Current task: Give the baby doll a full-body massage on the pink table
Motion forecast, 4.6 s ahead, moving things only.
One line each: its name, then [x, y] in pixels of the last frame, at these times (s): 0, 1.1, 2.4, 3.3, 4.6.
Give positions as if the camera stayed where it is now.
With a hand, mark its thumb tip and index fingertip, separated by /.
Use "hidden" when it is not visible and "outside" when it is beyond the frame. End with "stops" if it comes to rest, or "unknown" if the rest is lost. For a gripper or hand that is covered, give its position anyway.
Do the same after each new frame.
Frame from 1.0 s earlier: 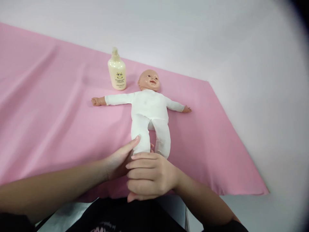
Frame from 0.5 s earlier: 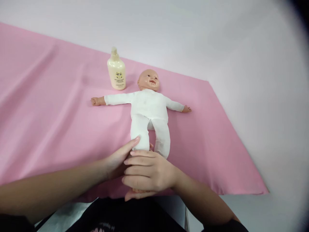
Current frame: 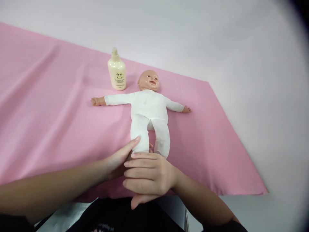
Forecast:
left hand: [143, 136]/[151, 148] [143, 137]/[153, 149] [146, 144]/[154, 154] [146, 144]/[151, 158] [146, 144]/[152, 153]
right hand: [129, 215]/[124, 184] [129, 208]/[126, 182] [126, 209]/[130, 184] [128, 199]/[134, 185] [127, 201]/[129, 192]

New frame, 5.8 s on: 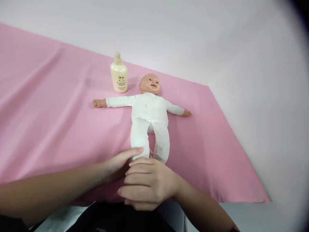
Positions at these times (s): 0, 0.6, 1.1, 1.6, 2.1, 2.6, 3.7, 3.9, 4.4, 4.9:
left hand: [146, 148]/[151, 157] [145, 148]/[153, 153] [145, 148]/[152, 155] [146, 152]/[152, 165] [146, 159]/[150, 166] [130, 133]/[140, 152] [134, 133]/[137, 132] [133, 133]/[133, 124] [144, 173]/[148, 177] [146, 187]/[149, 185]
right hand: [126, 206]/[119, 195] outside/[127, 222] outside/[127, 210] [128, 209]/[123, 194] [128, 208]/[122, 199] [146, 177]/[137, 174] [145, 154]/[154, 156] [147, 152]/[154, 155] [148, 152]/[157, 156] [151, 146]/[159, 152]

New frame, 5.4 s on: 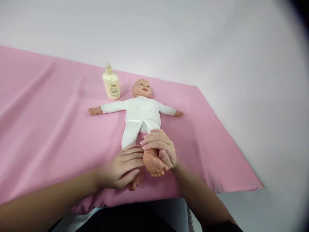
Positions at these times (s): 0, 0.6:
left hand: [137, 168]/[150, 163] [136, 162]/[142, 166]
right hand: [163, 153]/[146, 152] [145, 166]/[138, 150]

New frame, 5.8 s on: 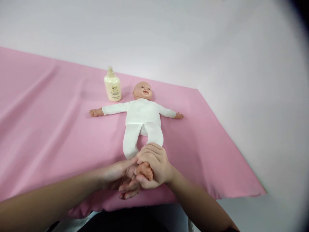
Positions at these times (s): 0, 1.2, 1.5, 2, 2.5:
left hand: [142, 156]/[134, 189] [144, 155]/[156, 187] [144, 157]/[156, 186] [143, 163]/[152, 197] [140, 158]/[153, 183]
right hand: [137, 180]/[136, 164] [154, 173]/[142, 161] [141, 158]/[146, 157] [138, 158]/[148, 159] [140, 157]/[148, 160]

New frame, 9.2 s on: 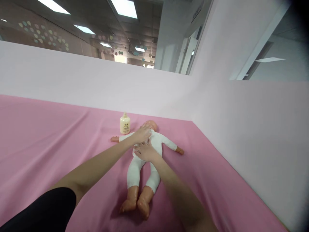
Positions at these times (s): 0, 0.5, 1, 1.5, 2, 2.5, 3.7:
left hand: [151, 134]/[152, 127] [151, 143]/[153, 136] [155, 152]/[159, 143] [153, 150]/[158, 150] [151, 144]/[152, 138] [145, 147]/[147, 138] [138, 140]/[139, 134]
right hand: [135, 151]/[133, 149] [143, 159]/[137, 155] [155, 144]/[157, 140] [148, 139]/[145, 135] [153, 147]/[157, 141] [147, 146]/[148, 138] [147, 147]/[152, 138]

